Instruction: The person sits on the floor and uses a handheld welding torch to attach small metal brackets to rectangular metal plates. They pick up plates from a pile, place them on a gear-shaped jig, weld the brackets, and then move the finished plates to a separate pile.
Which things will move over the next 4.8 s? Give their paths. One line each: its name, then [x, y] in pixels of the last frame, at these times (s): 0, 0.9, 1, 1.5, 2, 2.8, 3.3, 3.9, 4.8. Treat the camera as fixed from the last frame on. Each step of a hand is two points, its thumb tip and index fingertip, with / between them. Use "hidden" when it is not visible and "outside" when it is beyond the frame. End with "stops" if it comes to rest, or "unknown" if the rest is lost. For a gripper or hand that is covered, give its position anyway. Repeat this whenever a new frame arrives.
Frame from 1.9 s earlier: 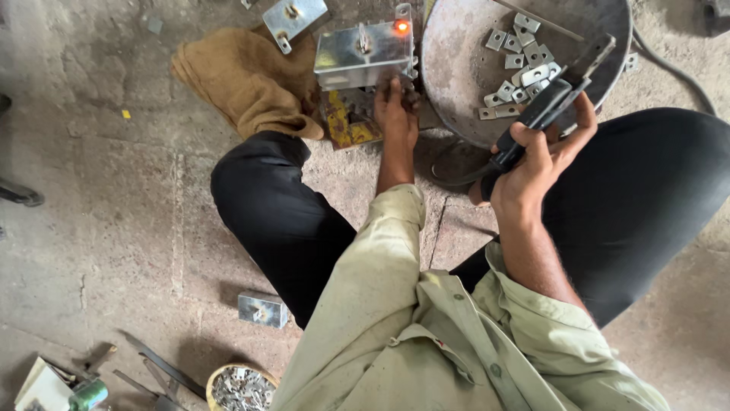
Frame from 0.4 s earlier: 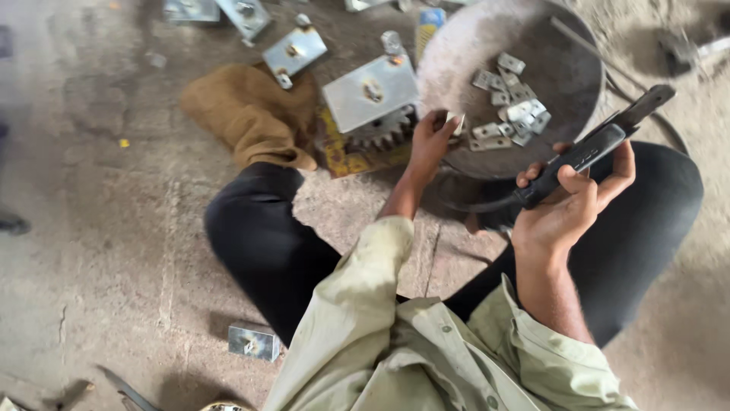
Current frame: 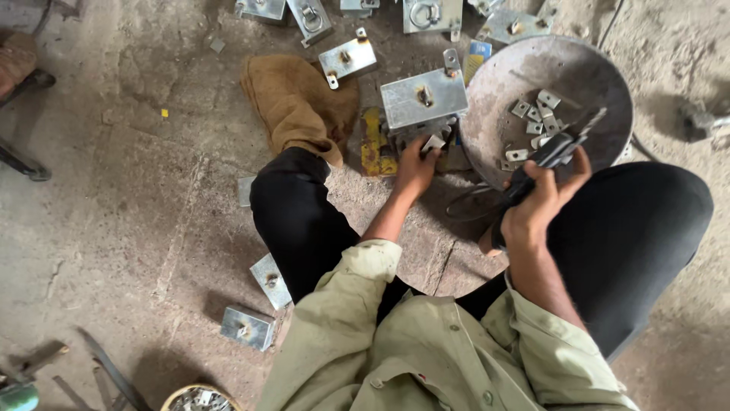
black welding electrode holder: [547, 156] [463, 162] [455, 161] [440, 167] [437, 167] [453, 167] [449, 168] [445, 166] [509, 154]
small metal bracket with hole: [433, 143] [390, 135] [389, 131] [392, 134] [392, 132] [400, 133] [398, 135] [399, 135] [390, 136]
left hand: [437, 149]/[433, 135] [387, 137]/[384, 134] [387, 137]/[388, 140] [388, 138]/[389, 141] [387, 134]/[388, 140] [391, 141]/[392, 145] [392, 143]/[393, 147] [391, 141]/[388, 143] [374, 85]/[374, 85]
right hand: [531, 167]/[575, 146] [439, 185]/[483, 154] [433, 185]/[476, 154] [418, 189]/[457, 154] [418, 190]/[458, 156] [440, 179]/[440, 180] [438, 187]/[460, 155] [431, 193]/[459, 154] [497, 168]/[531, 146]

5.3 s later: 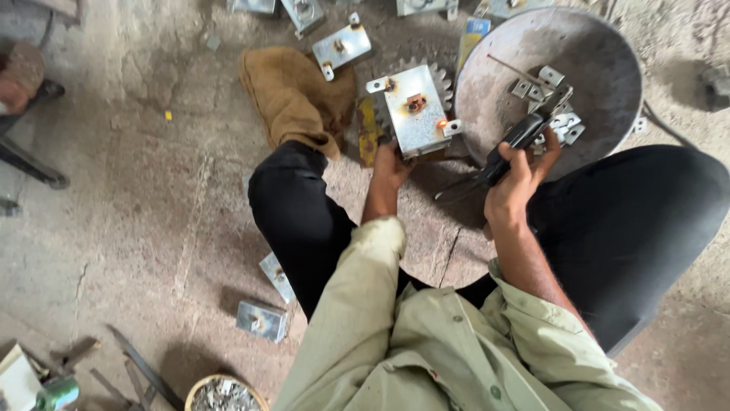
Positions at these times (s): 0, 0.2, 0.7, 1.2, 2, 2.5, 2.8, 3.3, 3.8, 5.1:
black welding electrode holder: [521, 135] [521, 135] [479, 138] [465, 145] [472, 143] [478, 140] [479, 139] [479, 142] [539, 136] [523, 178]
rectangular metal box plate: [415, 108] [402, 79] [408, 85] [403, 82] [416, 82] [418, 82] [418, 77] [419, 76] [424, 77] hidden
small metal bracket with hole: [453, 128] [438, 105] [446, 103] [455, 100] hidden hidden hidden hidden hidden hidden
left hand: [396, 136]/[402, 129] [386, 115]/[390, 106] [396, 116]/[401, 111] [405, 114]/[410, 110] [410, 110]/[413, 107] [411, 109]/[412, 101] [413, 107]/[415, 102] [410, 108]/[415, 105] [413, 116]/[415, 114] [298, 251]/[286, 250]
right hand: [507, 150]/[546, 128] [498, 149]/[547, 123] [452, 172]/[496, 127] [447, 179]/[480, 132] [453, 173]/[485, 127] [458, 171]/[487, 122] [460, 170]/[490, 120] [459, 166]/[488, 125] [505, 154]/[567, 129] [518, 184]/[547, 149]

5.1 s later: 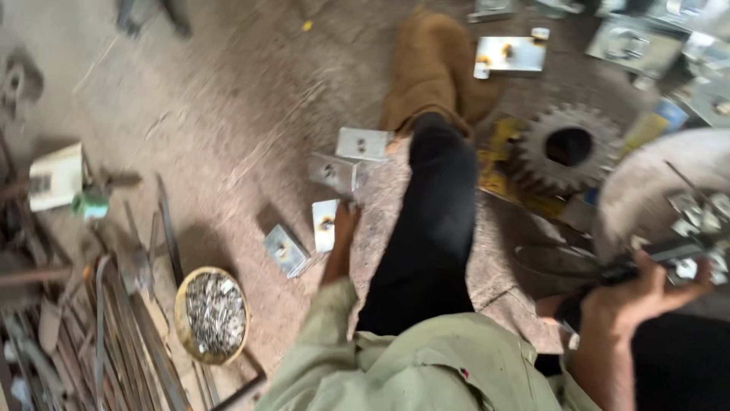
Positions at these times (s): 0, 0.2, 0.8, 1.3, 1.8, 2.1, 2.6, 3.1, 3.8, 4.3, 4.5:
black welding electrode holder: [650, 260] [634, 251] [658, 237] [636, 218] [688, 279] [711, 286] outside outside outside [715, 251] [645, 235]
rectangular metal box plate: [333, 171] [333, 171] [333, 171] [332, 142] [440, 3] [585, 79] [571, 131] stops
small metal bracket with hole: hidden hidden hidden hidden hidden hidden hidden hidden [653, 202] [524, 154] [523, 142]
left hand: [363, 198]/[352, 190] [362, 241]/[348, 234] [348, 146]/[343, 185] [333, 150]/[342, 158] [416, 49]/[422, 59] [537, 111]/[533, 119] [522, 153]/[542, 88] [658, 211]/[671, 193] [645, 206]/[643, 192] [545, 159]/[539, 150] [525, 148]/[521, 138]
right hand: [643, 262]/[698, 249] [639, 254]/[686, 235] [669, 243]/[687, 226] [623, 229]/[675, 211] [683, 284]/outside [698, 297]/outside [729, 289]/outside outside outside [718, 268]/outside [639, 244]/[673, 229]

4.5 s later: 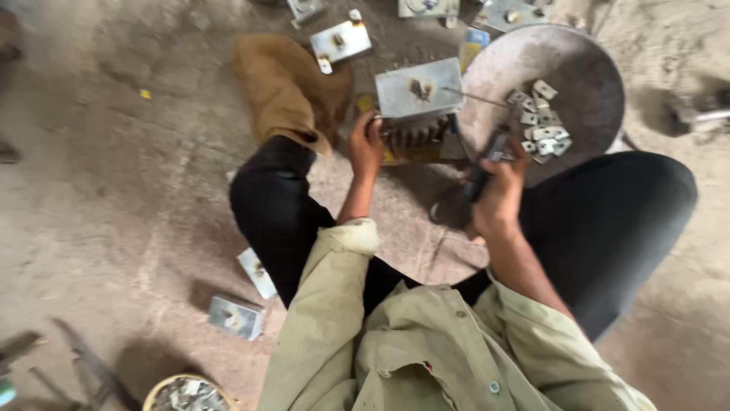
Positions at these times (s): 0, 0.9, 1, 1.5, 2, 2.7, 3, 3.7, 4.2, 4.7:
black welding electrode holder: [490, 158] [461, 149] [463, 154] [442, 170] [463, 173] [444, 161] [436, 154] [429, 155] stops
small metal bracket with hole: [375, 119] [364, 121] [363, 116] [348, 142] [363, 132] [382, 120] [383, 120] [383, 122] stops
left hand: [379, 124]/[372, 116] [367, 126]/[359, 123] [365, 123]/[359, 122] [357, 118]/[356, 120] [374, 138]/[361, 132] [376, 126]/[377, 131] [381, 125]/[382, 132] [379, 125]/[381, 130] [382, 129]/[386, 133] [382, 129]/[385, 137]
right hand: [488, 167]/[507, 141] [450, 168]/[478, 135] [452, 172]/[482, 139] [465, 165]/[494, 148] [455, 181]/[477, 156] [424, 179]/[449, 149] [417, 171]/[445, 149] stops

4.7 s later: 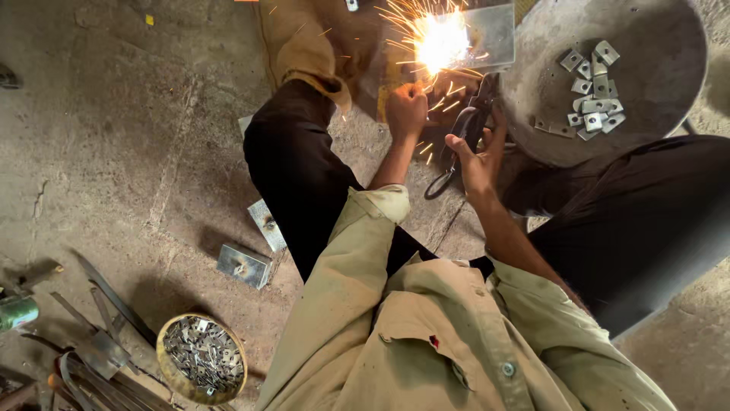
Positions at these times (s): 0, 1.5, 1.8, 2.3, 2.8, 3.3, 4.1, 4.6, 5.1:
black welding electrode holder: [471, 119] [496, 102] [538, 119] [537, 113] [551, 108] [527, 98] [490, 112] [495, 109] [496, 105]
rectangular metal box plate: [470, 39] [470, 39] [470, 39] [473, 35] [453, 59] [435, 25] stops
small metal bracket with hole: [425, 78] [421, 82] [421, 89] [410, 82] [462, 105] [460, 55] hidden hidden hidden
left hand: [418, 84]/[420, 94] [418, 85]/[415, 90] [417, 83]/[408, 85] [400, 16]/[389, 7] [398, 88]/[410, 89] [397, 64]/[396, 55] [421, 70]/[417, 61] [423, 71]/[418, 68] [417, 71]/[415, 70]
right hand: [453, 139]/[493, 107] [490, 121]/[506, 99] [537, 119]/[550, 100] [536, 116]/[568, 91] [545, 109]/[587, 92] [494, 120]/[556, 86] [468, 131]/[510, 87] [472, 129]/[515, 81] [472, 126]/[512, 82]

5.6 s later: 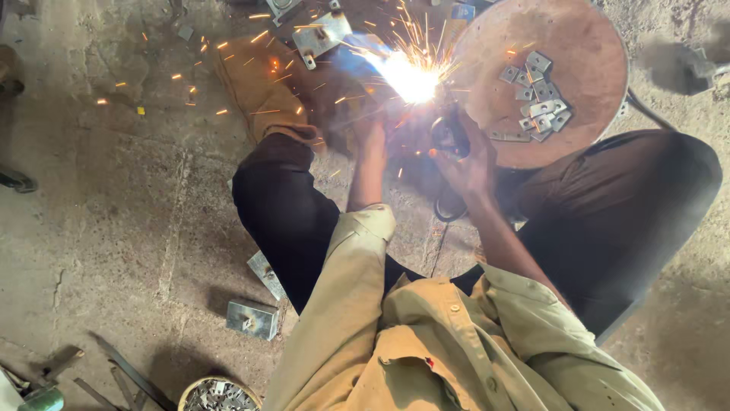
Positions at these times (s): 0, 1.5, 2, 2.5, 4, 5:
black welding electrode holder: [448, 131] [716, 105] [656, 123] [534, 127] [450, 124] [433, 143]
rectangular metal box plate: [388, 66] [419, 70] stops
small metal bracket with hole: hidden [500, 133] [446, 114] [406, 108] [385, 108] [392, 103]
left hand: [383, 107]/[381, 105] [500, 129]/[498, 130] [454, 114]/[458, 113] [408, 108]/[411, 104] [382, 106]/[385, 112] [385, 107]/[390, 114]
right hand: [434, 153]/[462, 108] [729, 115]/outside [664, 123]/[706, 96] [522, 131]/[566, 101] [437, 149]/[472, 110] [411, 161]/[450, 125]

